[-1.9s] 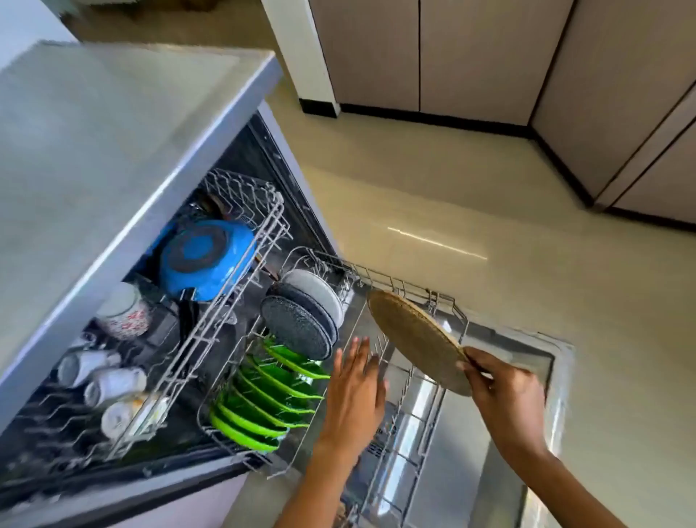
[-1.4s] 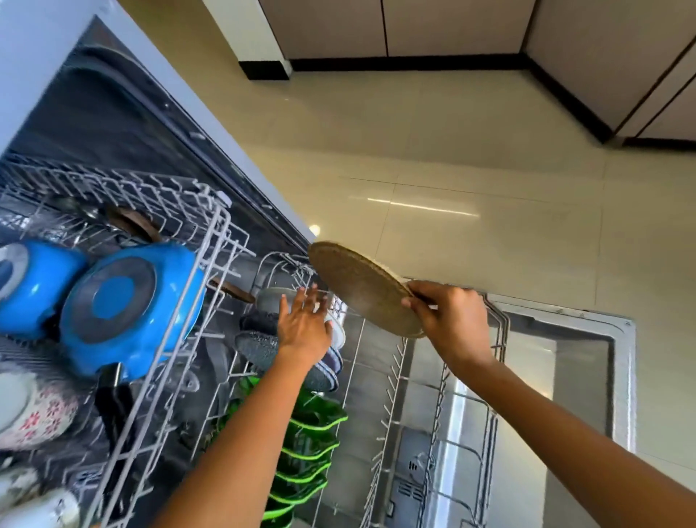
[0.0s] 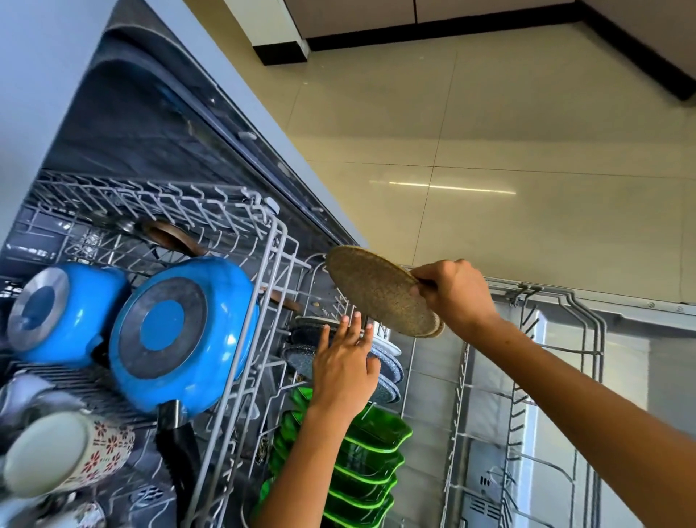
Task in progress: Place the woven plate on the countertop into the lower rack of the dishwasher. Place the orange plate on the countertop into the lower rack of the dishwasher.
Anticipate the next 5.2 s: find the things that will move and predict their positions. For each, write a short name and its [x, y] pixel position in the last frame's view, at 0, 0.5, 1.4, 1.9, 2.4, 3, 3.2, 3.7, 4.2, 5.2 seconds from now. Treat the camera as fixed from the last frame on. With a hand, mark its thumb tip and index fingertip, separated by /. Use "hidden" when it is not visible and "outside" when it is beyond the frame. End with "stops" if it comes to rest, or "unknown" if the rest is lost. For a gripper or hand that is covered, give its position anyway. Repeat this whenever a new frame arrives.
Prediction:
round brown woven plate: [383, 292] [369, 288] [360, 300] stops
left hand: [370, 345]/[370, 309] [369, 345]/[371, 311] [376, 342]/[374, 303] [404, 502]/[387, 452] unknown
right hand: [421, 285]/[428, 294] [401, 276]/[402, 276] [408, 297]/[390, 285] [473, 457]/[450, 436] unknown

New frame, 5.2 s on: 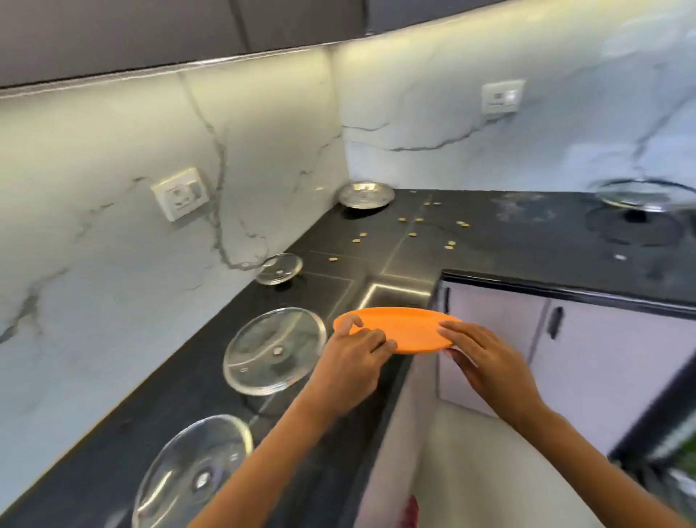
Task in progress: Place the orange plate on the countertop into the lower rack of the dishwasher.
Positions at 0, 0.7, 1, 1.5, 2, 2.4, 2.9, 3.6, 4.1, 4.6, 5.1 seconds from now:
orange plate: [399, 330] outside outside outside outside outside outside outside outside outside outside
left hand: [372, 349]/[386, 345] outside outside outside outside outside outside outside outside outside outside
right hand: [450, 348]/[442, 327] outside outside outside outside outside outside outside outside outside outside

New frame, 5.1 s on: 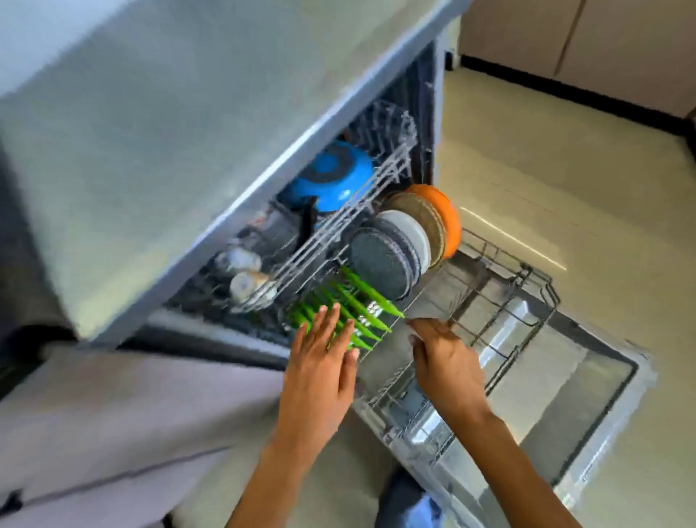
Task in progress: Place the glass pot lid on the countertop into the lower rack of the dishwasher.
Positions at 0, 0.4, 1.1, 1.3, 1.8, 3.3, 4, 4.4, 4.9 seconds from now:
small glass pot lid: hidden hidden hidden hidden hidden outside [438, 502] [390, 404] [385, 405]

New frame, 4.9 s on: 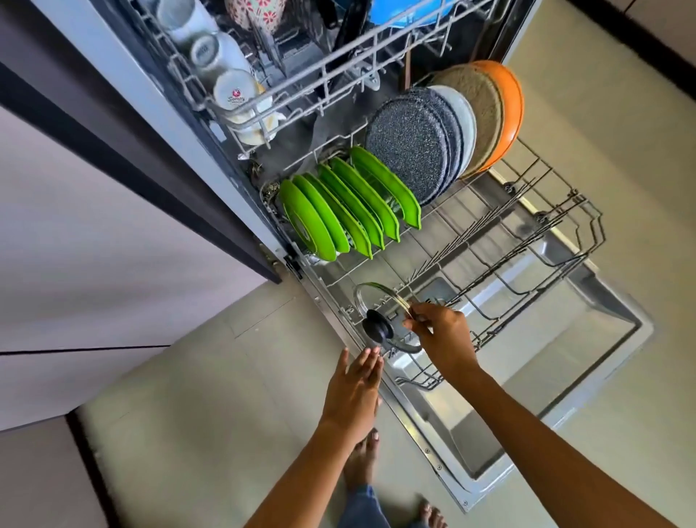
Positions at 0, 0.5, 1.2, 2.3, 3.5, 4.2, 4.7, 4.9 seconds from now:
small glass pot lid: [388, 317] [393, 321] [413, 306] [389, 322] [377, 322] [388, 323] [381, 316] [381, 316]
left hand: [382, 391]/[382, 346] [380, 432]/[376, 377] [382, 425]/[375, 373] [380, 433]/[376, 376] [379, 441]/[372, 377] [373, 378]/[368, 345] unknown
right hand: [410, 323]/[409, 321] [406, 334]/[411, 332] [424, 311]/[424, 299] [407, 333]/[405, 332] [400, 330]/[395, 329] [404, 347]/[403, 326] unknown

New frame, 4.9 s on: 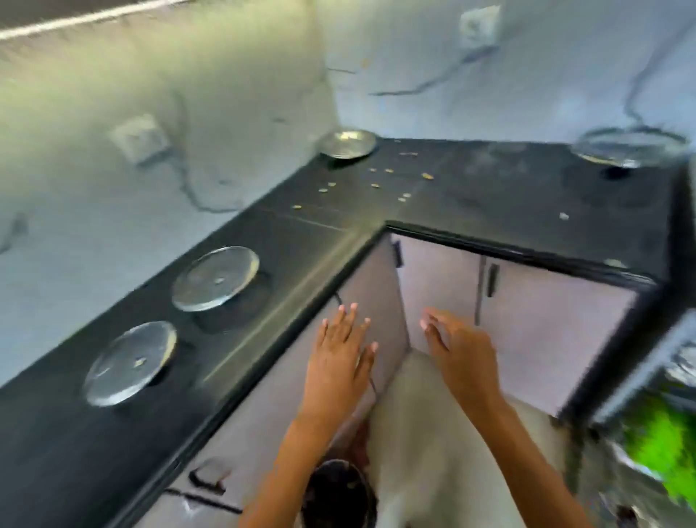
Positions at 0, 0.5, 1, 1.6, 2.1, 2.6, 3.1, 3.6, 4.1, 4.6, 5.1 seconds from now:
medium glass pot lid: [130, 363] [130, 363] [129, 360] [349, 335] outside outside outside outside outside outside outside
left hand: [371, 345]/[368, 330] [180, 387]/[169, 367] [132, 393]/[128, 387] [329, 341]/[334, 344] outside outside outside outside outside outside [553, 379]/[547, 364]
right hand: [427, 326]/[427, 315] [243, 312]/[242, 303] [229, 329]/[227, 318] [403, 336]/[404, 327] outside outside outside outside outside outside [623, 417]/[628, 403]

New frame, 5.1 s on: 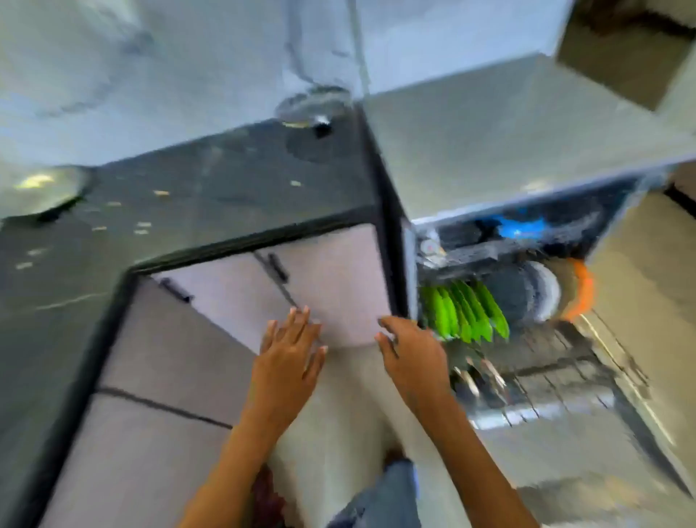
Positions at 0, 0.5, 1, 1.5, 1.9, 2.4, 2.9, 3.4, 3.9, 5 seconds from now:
large glass pot lid: outside outside outside outside [35, 300] [421, 284] [536, 347] [539, 336] [520, 343] [518, 337]
left hand: [320, 346]/[316, 330] outside outside outside [10, 335]/[12, 317] [387, 296]/[407, 287] [500, 333]/[511, 325] [486, 383]/[484, 377] [475, 391]/[483, 377] [466, 402]/[484, 377]
right hand: [380, 339]/[379, 323] [68, 333]/[66, 327] outside [17, 325]/[0, 319] [142, 269]/[128, 249] [456, 307]/[459, 289] [545, 401]/[549, 382] [553, 348]/[551, 343] [529, 349]/[526, 346] [527, 353]/[524, 352]

